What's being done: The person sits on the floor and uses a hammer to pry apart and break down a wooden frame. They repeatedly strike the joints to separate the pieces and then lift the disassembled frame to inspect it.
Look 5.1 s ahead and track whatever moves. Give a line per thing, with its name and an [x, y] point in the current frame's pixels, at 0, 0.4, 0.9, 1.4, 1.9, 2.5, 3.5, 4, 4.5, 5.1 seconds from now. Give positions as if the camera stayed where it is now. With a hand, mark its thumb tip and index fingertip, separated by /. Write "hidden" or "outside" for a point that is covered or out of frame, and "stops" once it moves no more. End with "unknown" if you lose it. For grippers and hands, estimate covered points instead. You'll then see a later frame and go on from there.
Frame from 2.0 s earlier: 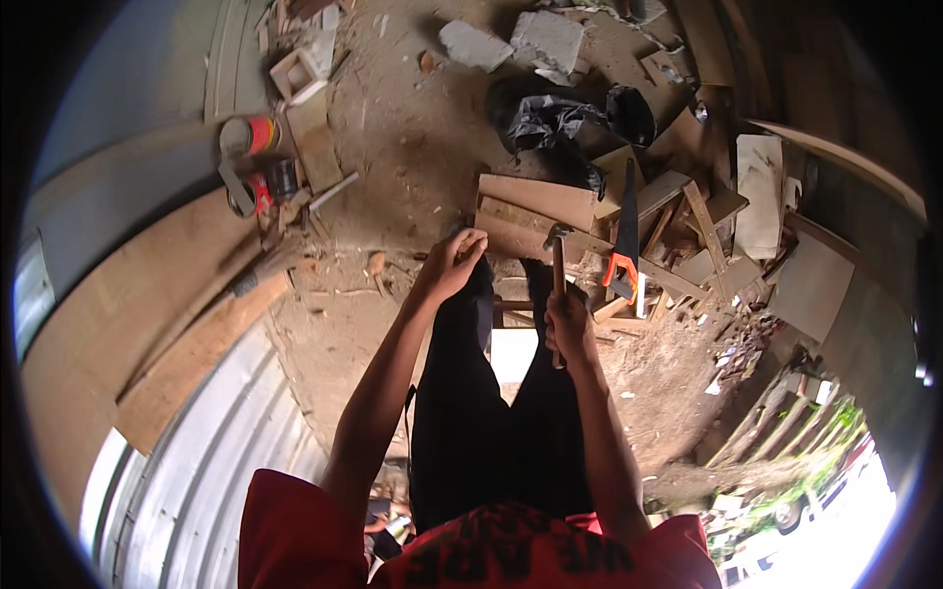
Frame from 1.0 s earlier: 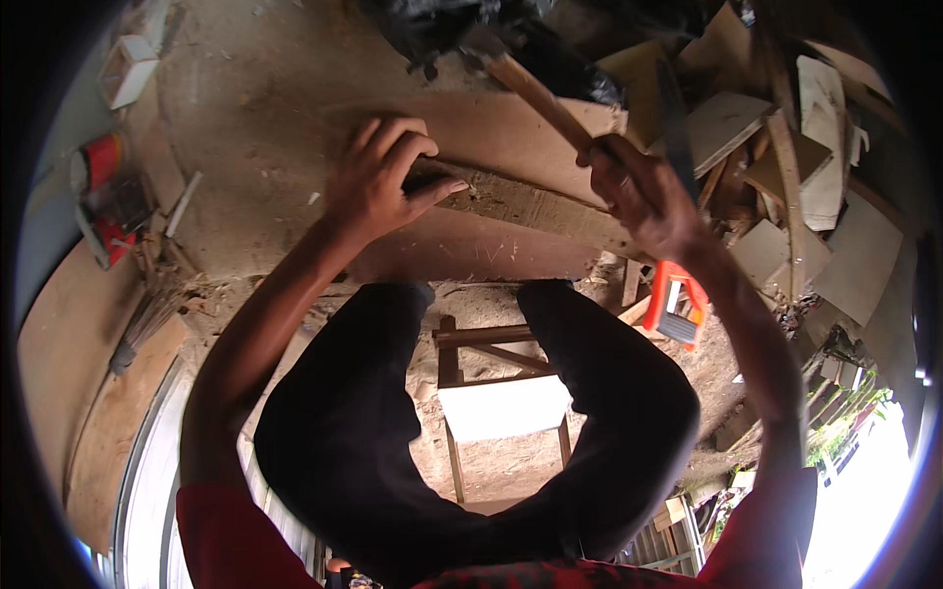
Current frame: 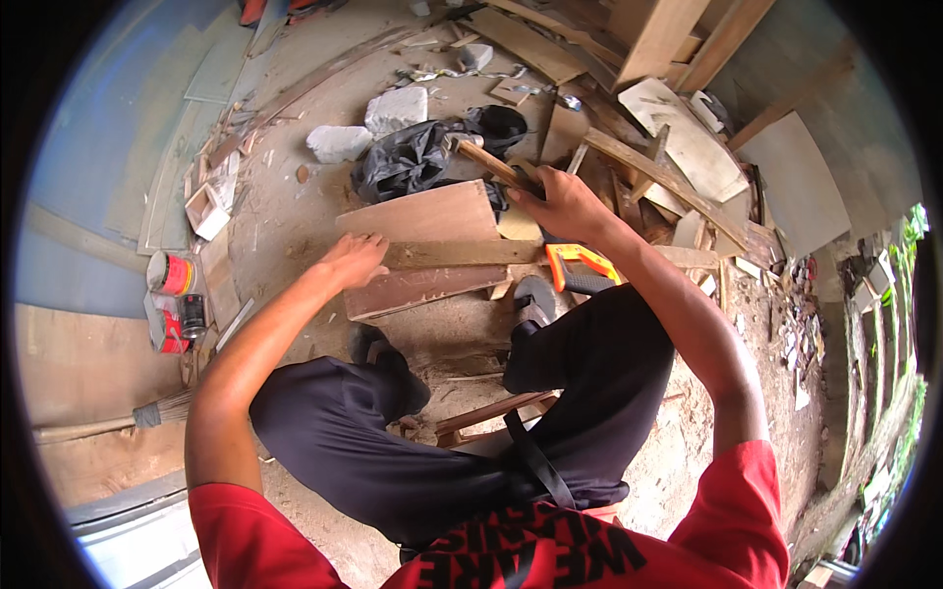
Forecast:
claw hammer with wooden handle: [502, 171] [526, 172] [506, 153] [553, 172] [659, 221] [623, 275] [625, 300] stops
hand saw with orange handle: [557, 236] [557, 236] [557, 236] [557, 236] [557, 236] [557, 236] [566, 235] [560, 303] [555, 260] [557, 262]
long narrow wooden plank: [533, 253] [596, 252] [569, 232] [549, 243] [575, 245] [600, 248] [579, 251] [559, 248] [552, 241] [557, 241]
left hand: [383, 273]/[383, 241] [444, 269]/[449, 230] [460, 273]/[460, 243] [470, 266]/[458, 231] [523, 259]/[512, 229] [523, 257]/[512, 228] [519, 260]/[504, 224] [516, 267]/[510, 246] [517, 262]/[512, 243] [509, 254]/[506, 240]
right hand: [514, 197]/[537, 193] [531, 203]/[546, 212] [510, 180]/[528, 176] [557, 189]/[574, 190] [658, 247]/[661, 252] [608, 307]/[613, 305] [577, 298]/[578, 306] [554, 368]/[561, 381] [551, 313]/[556, 332] [559, 317]/[563, 325]

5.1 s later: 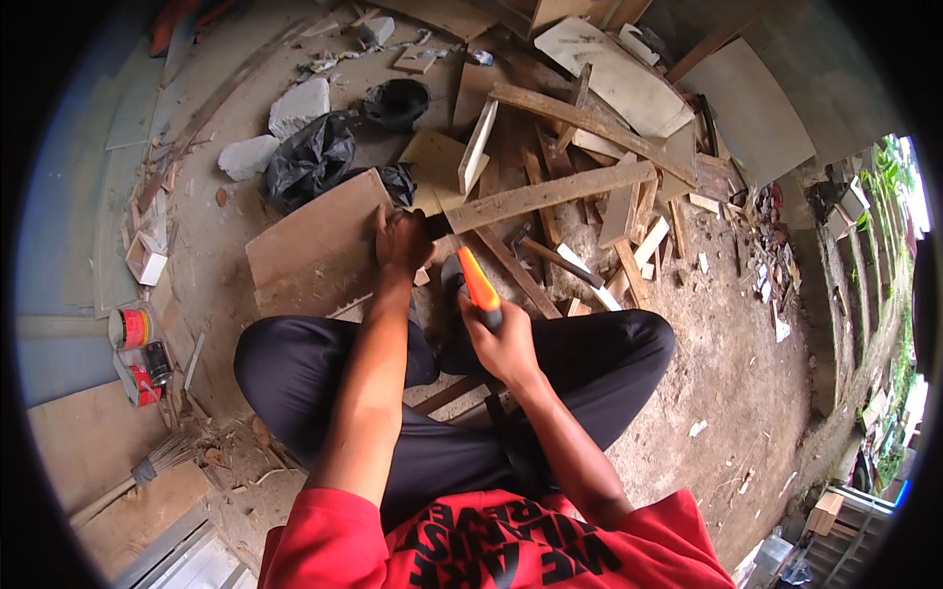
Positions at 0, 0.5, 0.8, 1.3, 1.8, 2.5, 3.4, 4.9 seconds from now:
hand saw with orange handle: [458, 243] [464, 256] [466, 268] [468, 239] [481, 279] [457, 248] [459, 276] [486, 257]
long narrow wooden plank: [454, 221] [455, 216] [451, 216] [461, 219] [462, 219] [456, 223] [467, 234] [456, 202]
right hand: [467, 306]/[476, 310] [469, 328]/[475, 328] [466, 333]/[471, 339] [468, 292]/[479, 314] [486, 344]/[495, 354] [452, 310]/[458, 317] [448, 364]/[455, 362] [496, 308]/[504, 324]

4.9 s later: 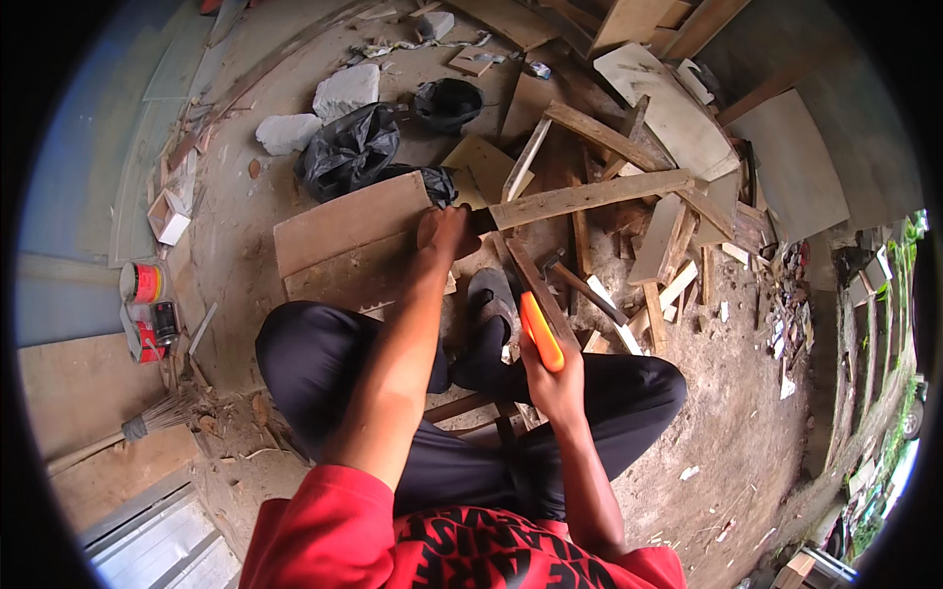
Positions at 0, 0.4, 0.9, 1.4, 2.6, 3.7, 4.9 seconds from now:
hand saw with orange handle: [519, 281] [521, 287] [539, 341] [510, 269] [513, 246] [541, 301] [546, 319]
right hand: [523, 338]/[527, 354] [533, 346]/[539, 359] [551, 411]/[554, 422] [510, 342]/[522, 337] [523, 299]/[530, 311] [565, 368]/[565, 377] [564, 378]/[563, 384]

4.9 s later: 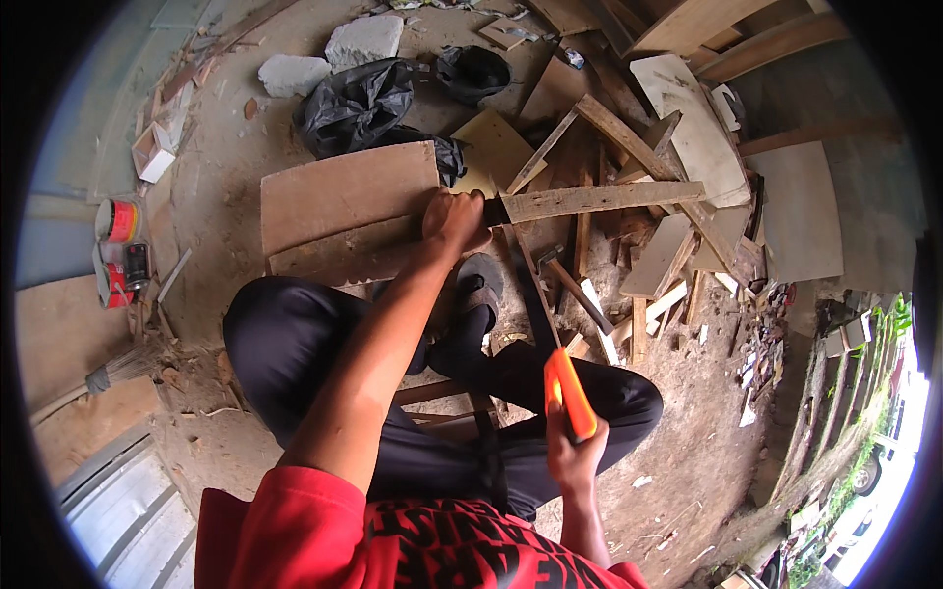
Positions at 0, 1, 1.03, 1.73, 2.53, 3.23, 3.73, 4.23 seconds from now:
hand saw with orange handle: [544, 324] [522, 262] [530, 284] [536, 319] [550, 329] [503, 225] [533, 224] [608, 265]
long narrow wooden plank: [504, 209] [500, 206] [498, 206] [499, 204] [498, 203] [505, 192] [524, 212] [514, 217]
left hand: [478, 223]/[473, 212] [469, 226]/[465, 214] [470, 226]/[464, 213] [477, 221]/[468, 205] [474, 218]/[468, 206] [472, 206]/[466, 190] [489, 221]/[486, 202] [503, 236]/[486, 197]
right hand: [553, 388]/[550, 392] [521, 314]/[523, 323] [527, 346]/[528, 351] [537, 381]/[537, 389] [554, 403]/[557, 413] [496, 278]/[498, 280] [522, 313]/[521, 312] [571, 323]/[562, 328]

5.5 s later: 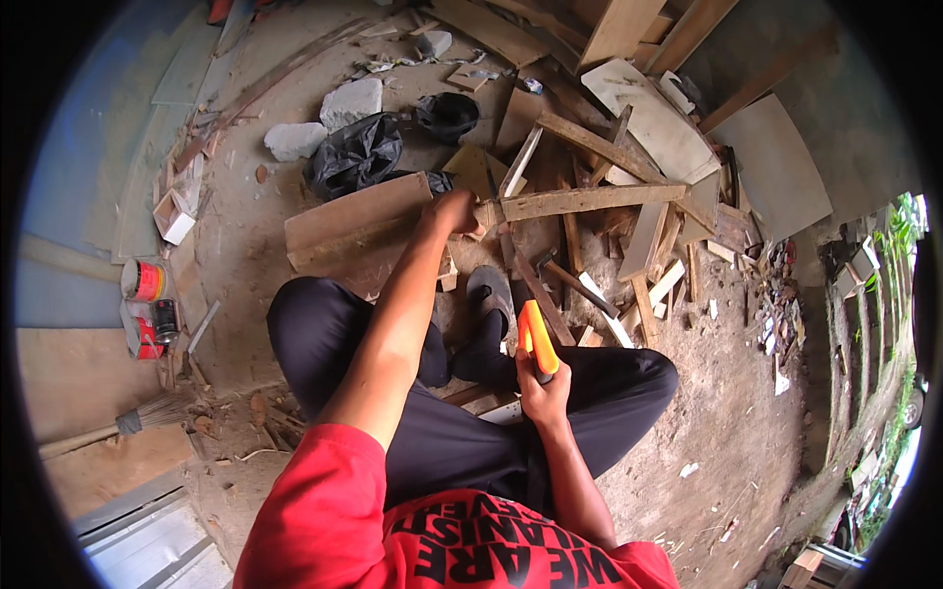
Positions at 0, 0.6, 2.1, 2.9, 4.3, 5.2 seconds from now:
hand saw with orange handle: [520, 292] [515, 283] [520, 318] [539, 325] [537, 313] [496, 232]
right hand: [519, 351]/[520, 360] [518, 350]/[520, 360] [522, 395]/[526, 405] [552, 414]/[565, 409] [550, 391]/[563, 393] [494, 275]/[501, 283]

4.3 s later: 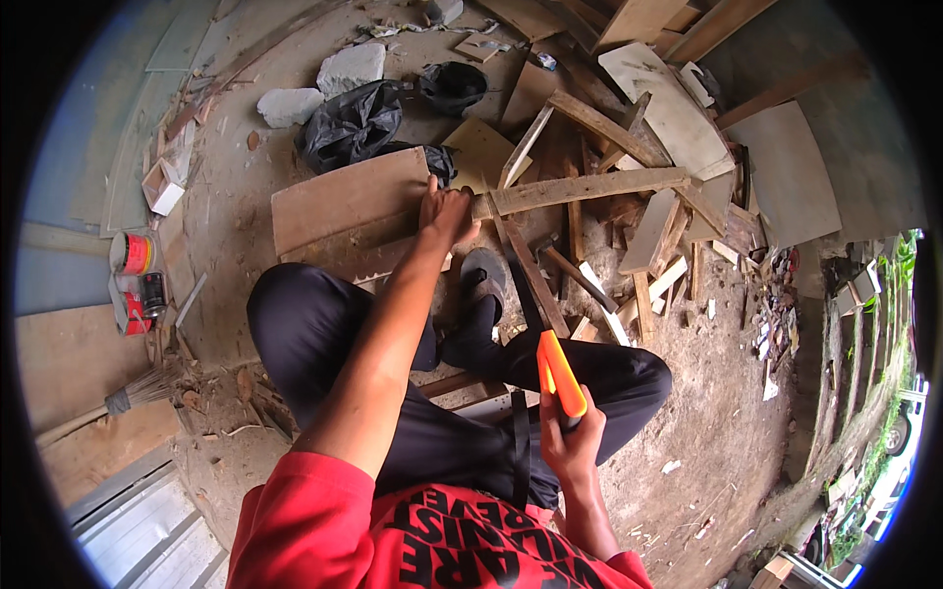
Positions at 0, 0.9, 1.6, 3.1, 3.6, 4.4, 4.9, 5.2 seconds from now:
hand saw with orange handle: [535, 312] [497, 217] [520, 246] [535, 319] [502, 203] [500, 214] [510, 237] [496, 204]
right hand: [542, 395]/[555, 398] [491, 264]/[498, 272] [531, 313]/[535, 319] [546, 381]/[544, 389] [506, 259]/[511, 264] [504, 277]/[508, 274] [520, 306]/[524, 307] [499, 265]/[503, 259]

